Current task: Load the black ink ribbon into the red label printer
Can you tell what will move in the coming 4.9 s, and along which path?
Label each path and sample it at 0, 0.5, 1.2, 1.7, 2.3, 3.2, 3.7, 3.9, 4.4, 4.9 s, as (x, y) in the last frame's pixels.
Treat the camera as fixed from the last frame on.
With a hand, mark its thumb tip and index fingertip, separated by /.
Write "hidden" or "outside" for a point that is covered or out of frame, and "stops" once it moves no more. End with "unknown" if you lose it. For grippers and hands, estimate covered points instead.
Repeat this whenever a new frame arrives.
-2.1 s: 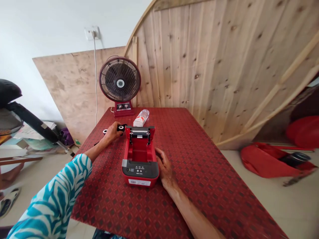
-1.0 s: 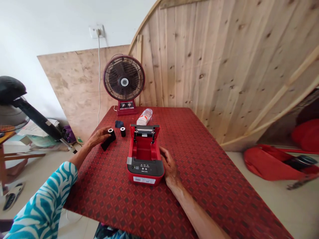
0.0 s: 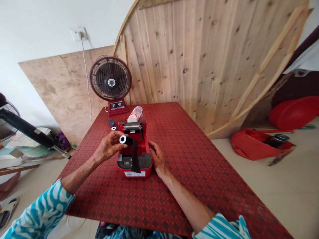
black ink ribbon roll: (127, 141) (133, 141) (134, 140) (136, 141) (128, 139) (131, 147) (133, 145) (135, 146) (133, 150) (133, 152)
left hand: (127, 146)/(123, 138) (133, 146)/(130, 140) (134, 146)/(132, 139) (136, 147)/(134, 140) (128, 145)/(127, 138) (127, 144)/(133, 140) (133, 149)/(139, 141) (134, 149)/(140, 145) (136, 150)/(139, 146) (123, 162)/(125, 150)

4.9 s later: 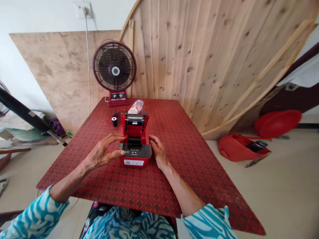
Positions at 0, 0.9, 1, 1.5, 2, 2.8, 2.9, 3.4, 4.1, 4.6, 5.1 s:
black ink ribbon roll: (134, 141) (134, 140) (133, 141) (131, 142) hidden hidden hidden (135, 141) (135, 141) (136, 140) (107, 119)
left hand: (124, 150)/(126, 139) (135, 158)/(138, 158) (134, 159)/(139, 159) (132, 161)/(138, 159) (122, 143)/(125, 135) (122, 147)/(124, 130) (122, 148)/(124, 130) (122, 149)/(125, 131) (133, 136)/(139, 135) (135, 141)/(138, 140) (105, 123)/(103, 117)
right hand: (150, 140)/(147, 136) (150, 141)/(146, 137) (152, 139)/(149, 136) (152, 119)/(145, 121) (148, 136)/(146, 131) (151, 140)/(150, 134) unknown

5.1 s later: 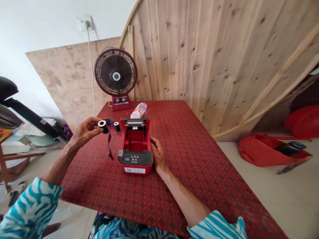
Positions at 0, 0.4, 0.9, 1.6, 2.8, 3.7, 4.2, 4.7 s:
black ink ribbon roll: (104, 126) (110, 131) stops
black ink ribbon roll: (117, 126) (117, 126) (117, 126) (112, 124) (150, 139) (138, 144) (135, 140) (138, 141)
left hand: (104, 130)/(103, 123) (112, 131)/(110, 129) (114, 125)/(112, 124) (109, 123)/(109, 121) (143, 128)/(146, 124) (143, 149)/(142, 141) (136, 143)/(142, 136) (137, 145)/(143, 137)

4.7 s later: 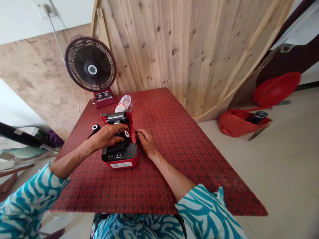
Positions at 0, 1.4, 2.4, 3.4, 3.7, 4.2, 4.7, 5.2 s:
black ink ribbon roll: (123, 135) (120, 142) (121, 143) (117, 146) hidden hidden hidden hidden
left hand: (122, 140)/(127, 131) (105, 141)/(108, 137) (118, 146)/(119, 149) (116, 157)/(117, 155) (115, 158)/(117, 156) (105, 151)/(111, 145) (104, 147)/(105, 139) (108, 150)/(109, 138)
right hand: (139, 134)/(133, 132) (139, 135)/(135, 133) (139, 136)/(135, 133) (138, 124)/(130, 127) (138, 135)/(132, 137) (139, 138)/(133, 138) (141, 137)/(137, 130) (140, 136)/(137, 132)

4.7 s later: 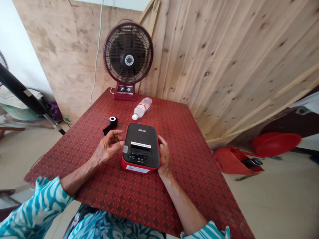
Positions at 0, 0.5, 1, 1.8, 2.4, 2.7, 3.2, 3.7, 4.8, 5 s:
black ink ribbon roll: hidden hidden hidden (141, 143) (141, 143) (139, 141) (142, 140) (100, 129) (113, 132) (113, 132)
left hand: (124, 143)/(124, 134) (126, 147)/(126, 134) (125, 146)/(126, 134) (125, 147)/(127, 135) (134, 140)/(135, 136) (140, 139)/(140, 140) (141, 143)/(144, 138) (100, 132)/(97, 121) (114, 121)/(113, 116) (113, 119)/(111, 116)
right hand: (162, 146)/(157, 137) (161, 144)/(155, 137) (160, 143)/(154, 138) (159, 143)/(153, 137) (157, 142)/(151, 135) stops

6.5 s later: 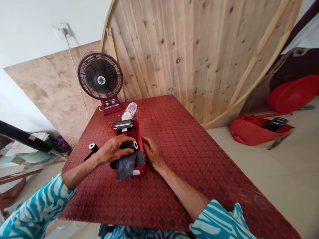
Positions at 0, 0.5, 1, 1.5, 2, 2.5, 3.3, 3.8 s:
left hand: (132, 150)/(136, 143) (131, 151)/(137, 146) (131, 150)/(134, 148) (125, 169)/(131, 153) (123, 173)/(131, 159) (124, 166)/(129, 158) stops

